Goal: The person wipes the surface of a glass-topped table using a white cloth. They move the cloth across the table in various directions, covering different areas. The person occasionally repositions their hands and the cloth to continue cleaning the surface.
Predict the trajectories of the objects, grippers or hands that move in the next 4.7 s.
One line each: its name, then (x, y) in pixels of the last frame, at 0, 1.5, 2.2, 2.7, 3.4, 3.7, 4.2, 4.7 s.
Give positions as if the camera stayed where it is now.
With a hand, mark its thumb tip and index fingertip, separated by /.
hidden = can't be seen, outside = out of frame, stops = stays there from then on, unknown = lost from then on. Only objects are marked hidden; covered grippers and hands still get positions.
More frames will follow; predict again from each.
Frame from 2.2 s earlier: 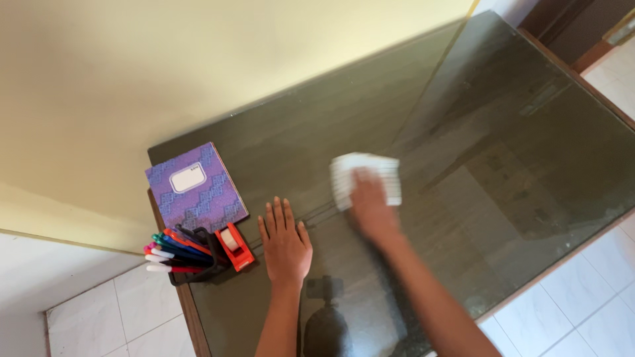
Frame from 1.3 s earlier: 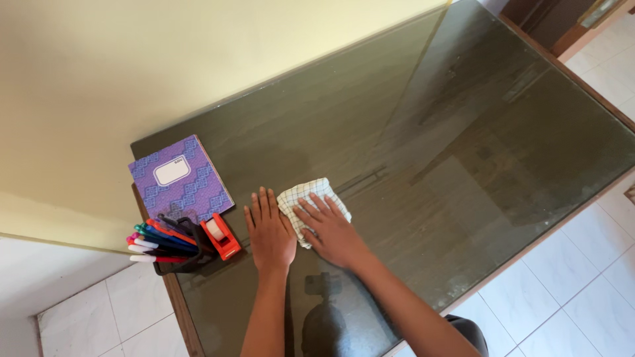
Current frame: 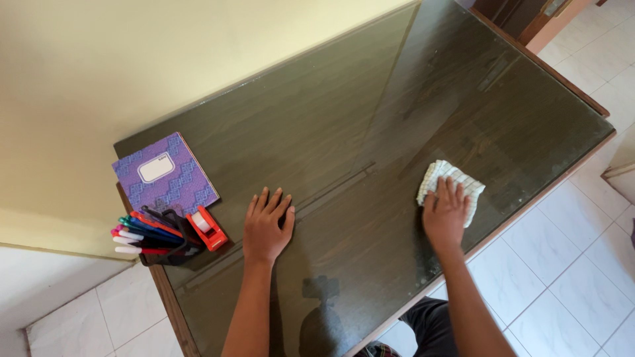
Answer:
white checkered cloth: (450, 191) (457, 219) (342, 236) (337, 196) (376, 182) (322, 230) (390, 224) (308, 289)
left hand: (289, 206)/(287, 195) (283, 203)/(288, 196) (283, 202)/(287, 194) (279, 201)/(278, 189) stops
right hand: (421, 196)/(432, 178) (439, 230)/(442, 210) (344, 257)/(336, 232) (335, 217)/(333, 192) (358, 199)/(363, 183) (310, 263)/(308, 227) (394, 252)/(382, 224) (329, 312)/(302, 283)

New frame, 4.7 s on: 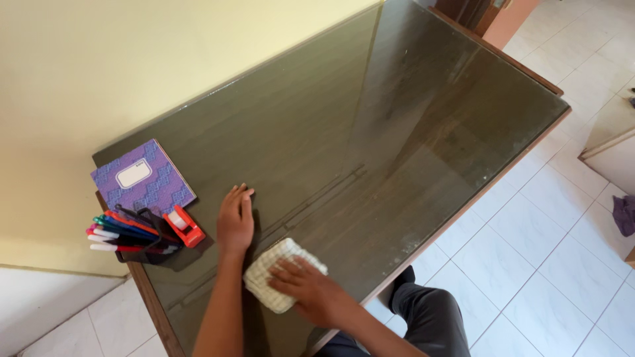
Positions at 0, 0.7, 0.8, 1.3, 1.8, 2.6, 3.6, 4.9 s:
white checkered cloth: (284, 274) (330, 227) (278, 272) (300, 251) (184, 289) (309, 229) (372, 226) (376, 199)
left hand: (247, 196)/(251, 189) (240, 281)/(245, 267) (240, 282)/(248, 271) (323, 262)/(313, 238) (218, 288)/(202, 266) (323, 250)/(311, 221) (380, 245)/(373, 214) (386, 218)/(375, 191)
right hand: (307, 295)/(277, 269) (326, 254)/(324, 232) (283, 295)/(275, 264) (363, 229)/(361, 215) (350, 234)/(352, 220) (434, 211)/(432, 198) (435, 214)/(421, 207) (440, 214)/(425, 209)

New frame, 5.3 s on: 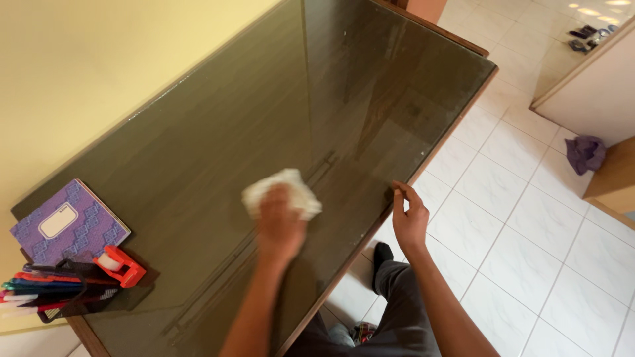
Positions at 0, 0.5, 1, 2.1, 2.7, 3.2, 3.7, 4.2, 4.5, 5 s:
white checkered cloth: (281, 197) (303, 173) (312, 170) (247, 149) (358, 156) (266, 122) (341, 135) (362, 117) (404, 131) (189, 200)
left hand: (302, 213)/(287, 188) (324, 193)/(312, 166) (328, 186)/(316, 158) (272, 159)/(254, 137) (370, 170)/(362, 142) (296, 131)/(281, 109) (359, 140)/(348, 115) (379, 124)/(364, 101) (421, 141)/(409, 116) (218, 188)/(187, 186)
right hand: (397, 192)/(395, 183) (407, 177)/(402, 171) (412, 160)/(411, 153) (411, 159)/(401, 154) (411, 153)/(402, 146) (406, 146)/(401, 140) (457, 152)/(456, 133) (468, 145)/(469, 129) (476, 135)/(475, 124) (355, 155)/(352, 141)

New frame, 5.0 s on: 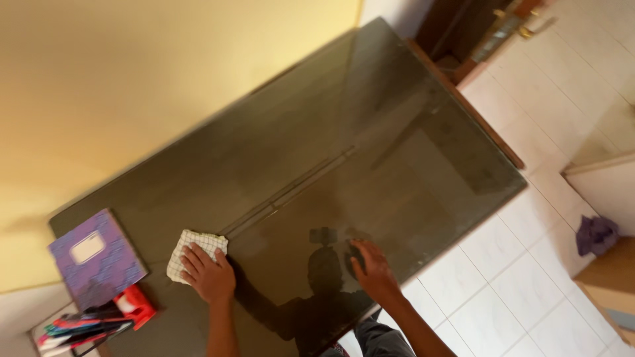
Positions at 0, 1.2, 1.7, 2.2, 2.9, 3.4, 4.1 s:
white checkered cloth: (196, 256) (116, 182) (156, 178) (308, 208) (312, 211) (283, 210) (320, 226)
left hand: (225, 248)/(198, 241) (143, 181)/(118, 170) (180, 184)/(158, 168) (316, 220)/(306, 194) (330, 229)/(316, 205) (305, 223)/(288, 200) (336, 246)/(325, 221)
right hand: (354, 259)/(356, 242) (240, 206)/(251, 185) (249, 201)/(254, 185) (352, 220)/(356, 203) (375, 271)/(396, 226) (385, 277)/(398, 228) (384, 276)/(399, 229)

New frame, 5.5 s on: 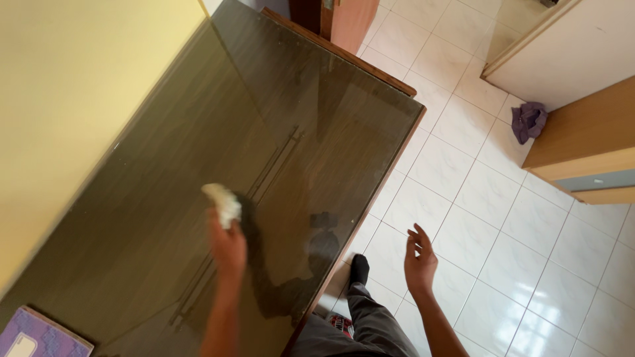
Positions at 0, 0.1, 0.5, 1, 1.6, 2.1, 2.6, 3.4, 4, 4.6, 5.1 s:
white checkered cloth: (222, 204) (210, 205) (385, 222) (223, 191) (423, 244) (211, 258) (154, 303) (12, 271) (12, 264) (31, 236) (20, 238)
left hand: (237, 221)/(220, 207) (225, 217)/(207, 200) (379, 230)/(374, 210) (239, 210)/(223, 192) (411, 239)/(405, 222) (243, 272)/(211, 254) (187, 304)/(167, 293) (42, 259)/(14, 254) (35, 255)/(4, 249) (53, 232)/(24, 222) (47, 227)/(14, 223)
right hand: (411, 239)/(416, 225) (408, 238)/(413, 224) (426, 232)/(429, 218) (441, 229)/(442, 215) (450, 232)/(447, 216) (332, 222)/(331, 208) (185, 262)/(181, 244) (154, 232)/(151, 208) stops

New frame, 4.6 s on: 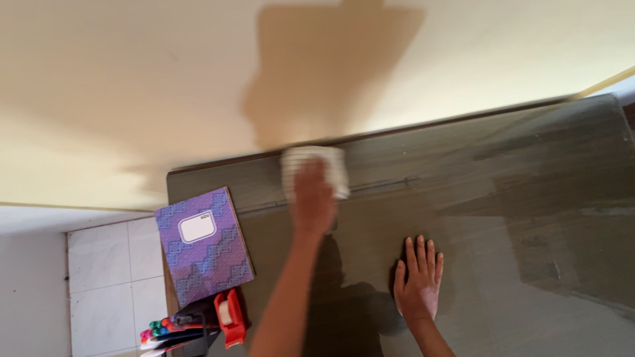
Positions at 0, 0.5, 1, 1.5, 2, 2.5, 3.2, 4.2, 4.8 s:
white checkered cloth: (314, 174) (304, 167) (338, 167) (396, 223) (388, 232) (409, 193) (406, 161) (322, 170) (457, 161)
left hand: (328, 185)/(321, 160) (326, 176)/(312, 153) (357, 182)/(348, 155) (402, 238)/(399, 210) (339, 253)/(330, 230) (341, 252)/(333, 228) stops
right hand: (402, 262)/(411, 238) (403, 262)/(411, 239) (405, 263)/(412, 239) (424, 265)/(431, 244) (368, 260)/(366, 235) (400, 222)/(402, 196) (387, 177)/(397, 154) (319, 186)/(316, 164) (434, 172)/(448, 151)

